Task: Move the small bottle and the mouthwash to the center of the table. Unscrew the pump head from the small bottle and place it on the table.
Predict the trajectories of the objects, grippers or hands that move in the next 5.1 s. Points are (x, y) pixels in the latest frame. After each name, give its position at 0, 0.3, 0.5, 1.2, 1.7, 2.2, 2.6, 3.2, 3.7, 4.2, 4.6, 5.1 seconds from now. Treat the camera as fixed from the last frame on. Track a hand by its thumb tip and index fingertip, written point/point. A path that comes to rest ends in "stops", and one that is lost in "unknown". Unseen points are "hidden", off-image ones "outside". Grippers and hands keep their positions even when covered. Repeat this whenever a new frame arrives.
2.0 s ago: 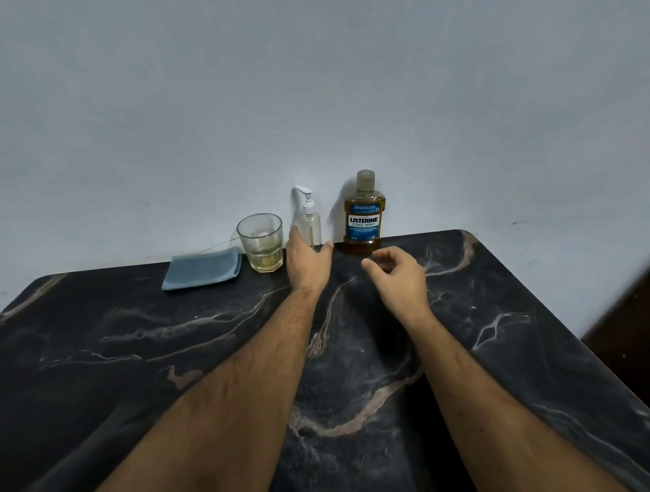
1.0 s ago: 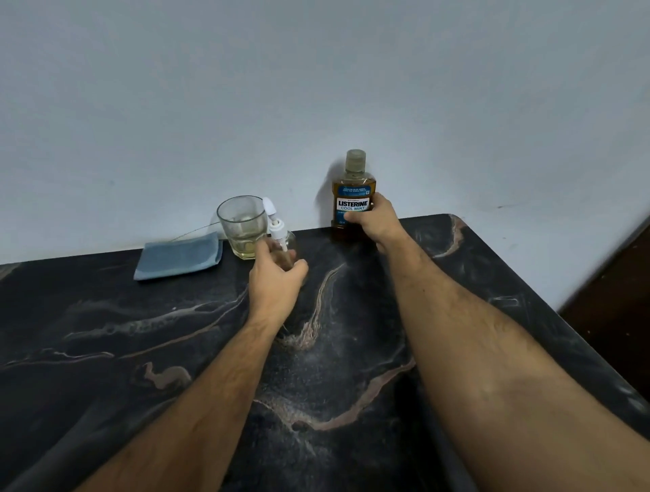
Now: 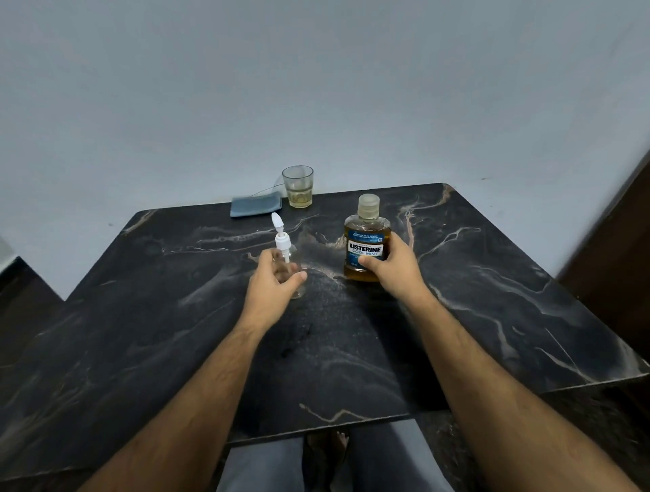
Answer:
small clear bottle: (289, 274) (285, 286) (286, 287) (288, 290) (288, 289) (287, 288) (290, 291) (288, 291) (286, 290) (284, 288) (289, 285) (289, 284)
white pump head with tube: (281, 237) (278, 250) (280, 251) (283, 251) (283, 249) (281, 253) (282, 256) (282, 254) (273, 245) (208, 212) (216, 257) (242, 301)
left hand: (304, 273)/(285, 253) (300, 286)/(282, 265) (302, 287)/(281, 265) (288, 283)/(271, 262) (288, 259)/(292, 245) (293, 258)/(288, 252) (303, 258)/(297, 241) (299, 258)/(285, 248) (292, 246)/(274, 236) (228, 205)/(222, 211) (235, 256)/(230, 262) (256, 295)/(238, 312)
right hand: (358, 259)/(371, 239) (359, 266)/(372, 245) (360, 267)/(373, 247) (309, 285)/(314, 272) (269, 288)/(276, 262) (274, 296)/(283, 279) (277, 297)/(280, 273) (275, 297)/(278, 274) (274, 301)/(286, 281) (275, 300)/(287, 280) (281, 294)/(294, 277) (282, 294)/(294, 274)

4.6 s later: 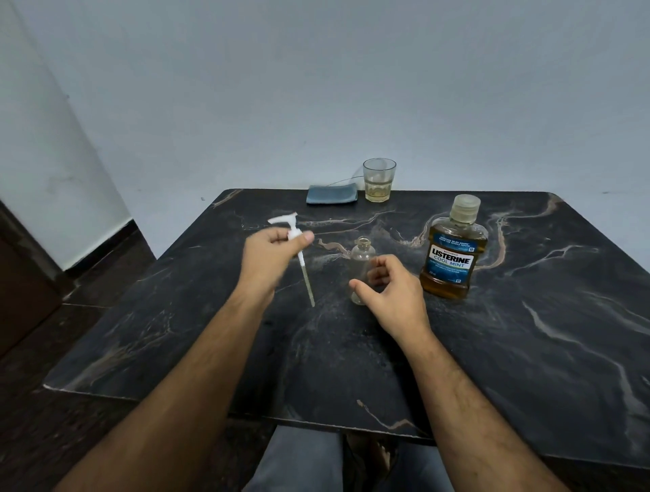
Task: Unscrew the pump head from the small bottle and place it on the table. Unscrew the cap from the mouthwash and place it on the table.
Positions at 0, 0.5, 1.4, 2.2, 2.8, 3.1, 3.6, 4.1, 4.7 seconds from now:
white pump head with tube: (295, 233) (310, 283) hidden hidden (309, 291) stops
Listerine mouthwash bottle: (452, 257) (452, 257) (452, 257) (452, 257) (461, 270) (461, 268) (465, 271) (456, 272) (459, 275)
translucent mouthwash cap: (465, 208) (465, 208) (465, 208) (465, 208) (471, 221) (476, 218) (471, 216) stops
left hand: (312, 235)/(306, 241) (324, 280)/(303, 294) (361, 272)/(351, 249) (359, 259)/(358, 245) (470, 227)/(453, 196) (486, 224)/(485, 201) (497, 213)/(471, 199) (481, 225)/(484, 206) (504, 220)/(469, 207)
right hand: (350, 282)/(367, 267) (351, 283)/(367, 264) (358, 286)/(370, 258) (463, 253)/(510, 239) (445, 272)/(455, 251) (447, 271)/(454, 251) (445, 267)/(459, 259) (442, 272)/(457, 257) (441, 272)/(459, 263)

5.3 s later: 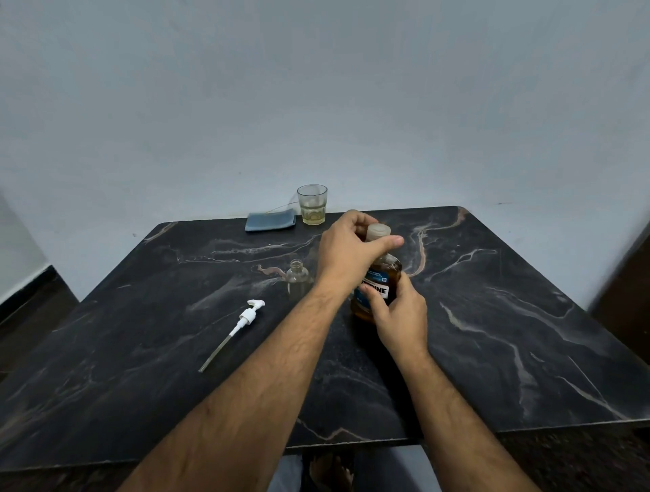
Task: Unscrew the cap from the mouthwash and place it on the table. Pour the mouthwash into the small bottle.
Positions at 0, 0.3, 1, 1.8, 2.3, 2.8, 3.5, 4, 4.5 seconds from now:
small clear bottle: (298, 285) (298, 285) (298, 285) (298, 285) (298, 285) (298, 285) (303, 291) (306, 291) (310, 292)
Listerine mouthwash bottle: (378, 286) (377, 285) (418, 280) (424, 277) (425, 276) (413, 279) (391, 282) (362, 293) (367, 297)
translucent mouthwash cap: (379, 233) (377, 224) (358, 250) (367, 277) (369, 278) (369, 278) (369, 278) hidden hidden
left hand: (404, 237)/(378, 227) (398, 220)/(377, 216) (370, 244)/(359, 239) (372, 279)/(364, 262) (376, 285)/(370, 266) (309, 291)/(279, 274) (321, 298)/(311, 282) (319, 300)/(302, 266) (321, 300)/(303, 264)
right hand: (363, 283)/(377, 273) (362, 284)/(377, 273) (404, 278)/(421, 271) (410, 276)/(427, 273) (411, 277)/(427, 273) (398, 279)/(415, 271) (375, 285)/(391, 267) (351, 302)/(356, 276) (355, 304)/(360, 279)

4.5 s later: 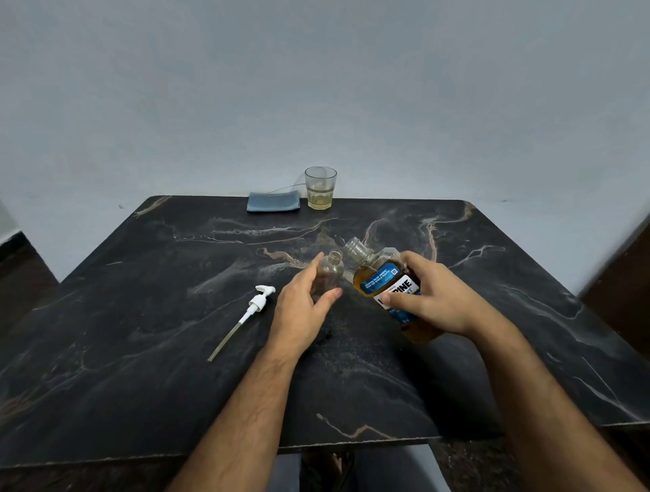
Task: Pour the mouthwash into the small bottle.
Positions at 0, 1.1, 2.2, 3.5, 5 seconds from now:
Listerine mouthwash bottle: (393, 290) (411, 296) (418, 292) stops
right hand: (380, 297)/(385, 271) (389, 303)/(396, 279) (397, 299)/(402, 275) stops

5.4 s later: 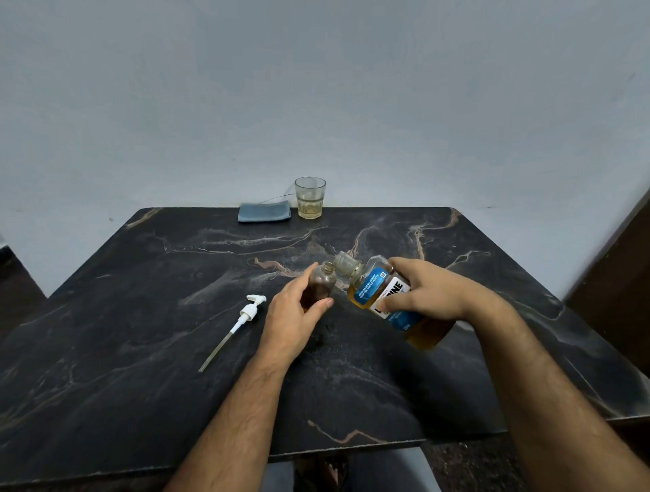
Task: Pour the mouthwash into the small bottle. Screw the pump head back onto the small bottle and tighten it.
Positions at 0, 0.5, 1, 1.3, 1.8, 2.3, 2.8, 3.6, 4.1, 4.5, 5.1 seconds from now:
white pump head with tube: (248, 312) (248, 312) (248, 312) (248, 312) (248, 312) (248, 312) (249, 310) (251, 306) (283, 232) (299, 172) (305, 195)
Listerine mouthwash bottle: (391, 297) (421, 281) (457, 284) (454, 282) (453, 284) stops
left hand: (329, 299)/(315, 260) (326, 296)/(308, 261) (324, 296)/(304, 263) (322, 296)/(304, 263) (323, 294)/(305, 264) (321, 296)/(304, 265) (290, 299)/(278, 271) (271, 327)/(236, 307) (301, 237)/(288, 236) (310, 173)/(304, 172) (314, 198)/(312, 191)
right hand: (375, 304)/(376, 282) (406, 280)/(420, 256) (442, 278)/(463, 261) (437, 279)/(459, 264) (432, 280)/(464, 264) (399, 303)/(421, 280) (338, 295)/(344, 286) (293, 296)/(305, 282) (296, 299)/(307, 288) stops

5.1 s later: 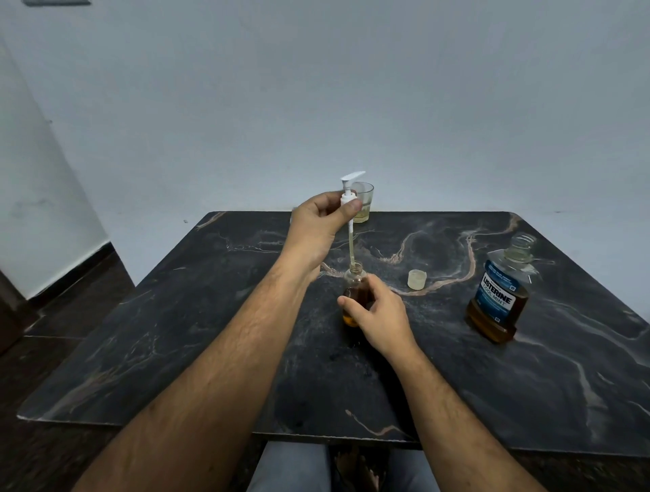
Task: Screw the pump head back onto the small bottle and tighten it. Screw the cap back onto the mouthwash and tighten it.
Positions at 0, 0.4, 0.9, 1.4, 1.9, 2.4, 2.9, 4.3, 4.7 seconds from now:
white pump head with tube: (348, 198) (358, 260) (355, 260) (356, 263) stops
translucent mouthwash cap: (416, 279) (416, 279) (416, 279) (416, 279) (416, 279) (416, 279) (416, 279) (456, 216) (550, 203)
left hand: (357, 201)/(356, 195) (366, 272)/(366, 259) (370, 263)/(373, 266) (353, 269)/(362, 258) (362, 267)/(356, 260) (369, 261)/(357, 264) (365, 266)/(359, 266) (419, 294)/(415, 282) (521, 306)/(475, 252)
right hand: (340, 297)/(349, 288) (339, 305)/(359, 283) (344, 305)/(354, 281) (343, 305)/(353, 286) (341, 305)/(353, 285) (339, 305)/(353, 288) (343, 306)/(352, 290) (453, 209)/(445, 200) (553, 201)/(552, 190)

